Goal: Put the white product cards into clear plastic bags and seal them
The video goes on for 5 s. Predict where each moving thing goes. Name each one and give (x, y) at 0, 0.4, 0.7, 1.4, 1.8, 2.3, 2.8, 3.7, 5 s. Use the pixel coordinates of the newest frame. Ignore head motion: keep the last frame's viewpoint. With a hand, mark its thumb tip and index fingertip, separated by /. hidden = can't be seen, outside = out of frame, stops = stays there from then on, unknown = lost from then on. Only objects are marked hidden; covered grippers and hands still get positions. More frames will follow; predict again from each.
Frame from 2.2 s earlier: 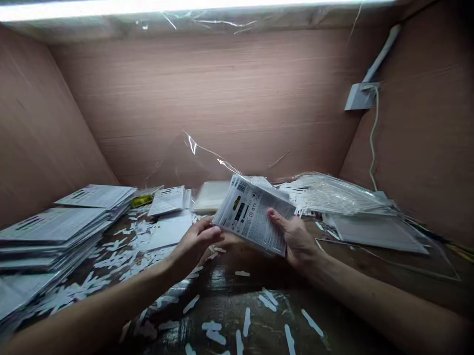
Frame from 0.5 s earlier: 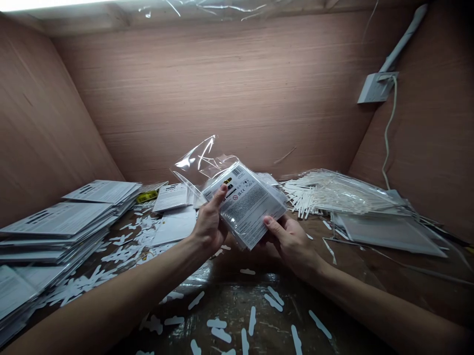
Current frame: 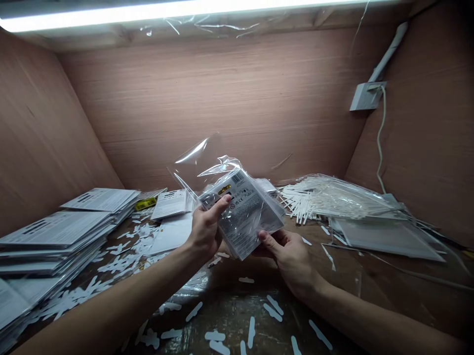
stack of white product cards: (241, 212) (246, 208) (244, 209) (241, 224) (241, 217) (245, 213) (240, 208) (245, 225) (241, 223)
clear plastic bag: (224, 189) (228, 186) (222, 192) (224, 216) (223, 201) (228, 193) (226, 190) (244, 219) (238, 218)
left hand: (231, 196)/(228, 192) (213, 187)/(214, 183) (176, 156)/(169, 142) (197, 196)/(200, 197) (183, 170)/(172, 158) (238, 206)/(239, 203) (235, 200)/(235, 194) (246, 245)/(246, 228) (238, 216)/(240, 218)
right hand: (260, 231)/(255, 238) (267, 223)/(266, 231) (268, 225)/(268, 228) (265, 236)/(266, 237) (265, 229)/(267, 233) (265, 229)/(259, 233) (260, 227)/(255, 228) (259, 239)/(257, 220) (264, 254)/(256, 259)

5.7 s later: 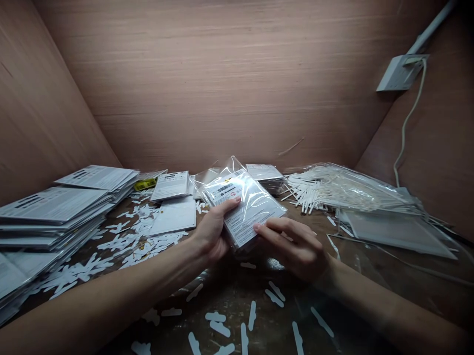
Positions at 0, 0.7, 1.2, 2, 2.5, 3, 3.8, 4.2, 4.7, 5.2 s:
clear plastic bag: (240, 203) (238, 201) (239, 200) (242, 206) (240, 209) (240, 210) (242, 210) (243, 209) (244, 211) (248, 213)
left hand: (242, 200)/(246, 202) (233, 190)/(239, 190) (239, 194)/(244, 193) (244, 200)/(251, 199) (248, 205)/(253, 201) (248, 211)/(253, 209) (251, 214)/(252, 206) (239, 200)/(247, 197) (246, 204)/(252, 200) (244, 204)/(247, 196)
right hand: (268, 239)/(256, 232) (273, 241)/(264, 238) (268, 228)/(260, 221) (260, 240)/(255, 222) (264, 227)/(250, 217) (268, 235)/(252, 229) (274, 239)/(255, 235) (269, 233)/(254, 228) (271, 232)/(263, 233) (271, 227)/(272, 193)

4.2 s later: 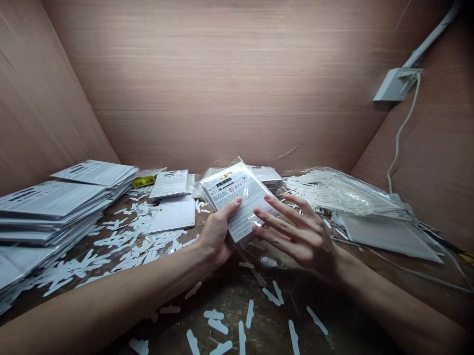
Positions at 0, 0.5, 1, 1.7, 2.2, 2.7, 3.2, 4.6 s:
clear plastic bag: (244, 210) (245, 212) (248, 214) (250, 219) (250, 219) (249, 221) (246, 223) (249, 226)
left hand: (240, 201)/(248, 199) (247, 206)/(252, 202) (246, 205)/(248, 198) (248, 207)/(252, 201) (250, 211)/(254, 207) (249, 207)/(256, 210) (250, 212)/(256, 214) (247, 209)/(246, 205)
right hand: (269, 234)/(255, 229) (272, 233)/(263, 234) (270, 229)/(273, 195) (279, 222)/(279, 200) (276, 220)/(277, 200) (273, 221)/(275, 199) (273, 224)/(268, 203) (275, 224)/(270, 212)

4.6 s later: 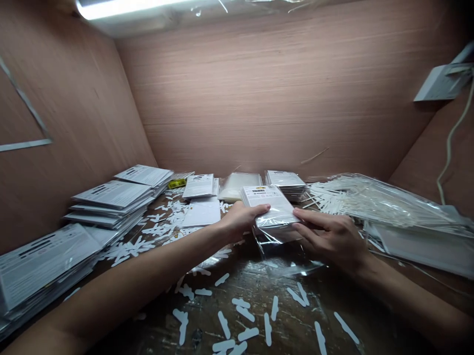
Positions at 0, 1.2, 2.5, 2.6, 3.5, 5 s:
stack of white product cards: (267, 207) (258, 227) stops
clear plastic bag: (272, 225) (262, 241) (262, 232) (262, 233) (261, 233) (260, 237)
left hand: (271, 209)/(269, 206) (259, 225)/(247, 201) (264, 271)/(263, 277) (263, 271)/(261, 278) (257, 269)/(258, 271) (249, 278)/(253, 280)
right hand: (298, 224)/(293, 214) (273, 253)/(268, 236) (271, 273)/(271, 282) (271, 274)/(271, 284) (268, 270)/(265, 278) (281, 283)/(273, 291)

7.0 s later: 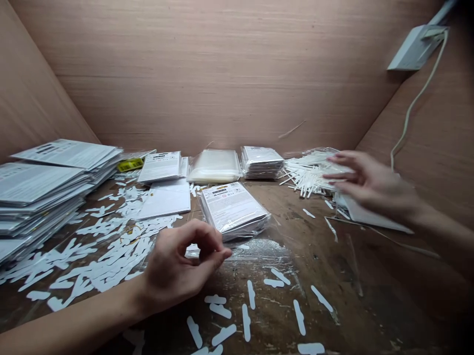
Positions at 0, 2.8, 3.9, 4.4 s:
clear plastic bag: (236, 218) (242, 230) (240, 241) (242, 238)
right hand: (342, 174)/(327, 164) (261, 225)/(257, 193) (259, 234)/(259, 199) (262, 237)/(261, 197)

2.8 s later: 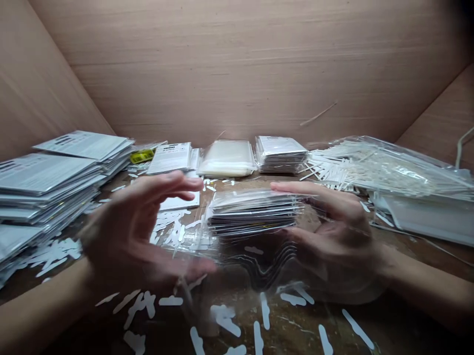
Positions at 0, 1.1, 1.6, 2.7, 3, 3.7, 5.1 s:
stack of white product cards: (253, 211) (251, 221) (254, 220) (260, 221) (248, 223) (252, 226) (238, 232)
clear plastic bag: (256, 237) (253, 251) (256, 249) (262, 247) (250, 242) (251, 229) (239, 233)
right hand: (280, 231)/(276, 191) (276, 242)/(278, 200) (280, 246)/(283, 198) (284, 261)/(276, 239) (283, 259)/(278, 252) (280, 226)/(279, 231) (249, 218)/(237, 191)

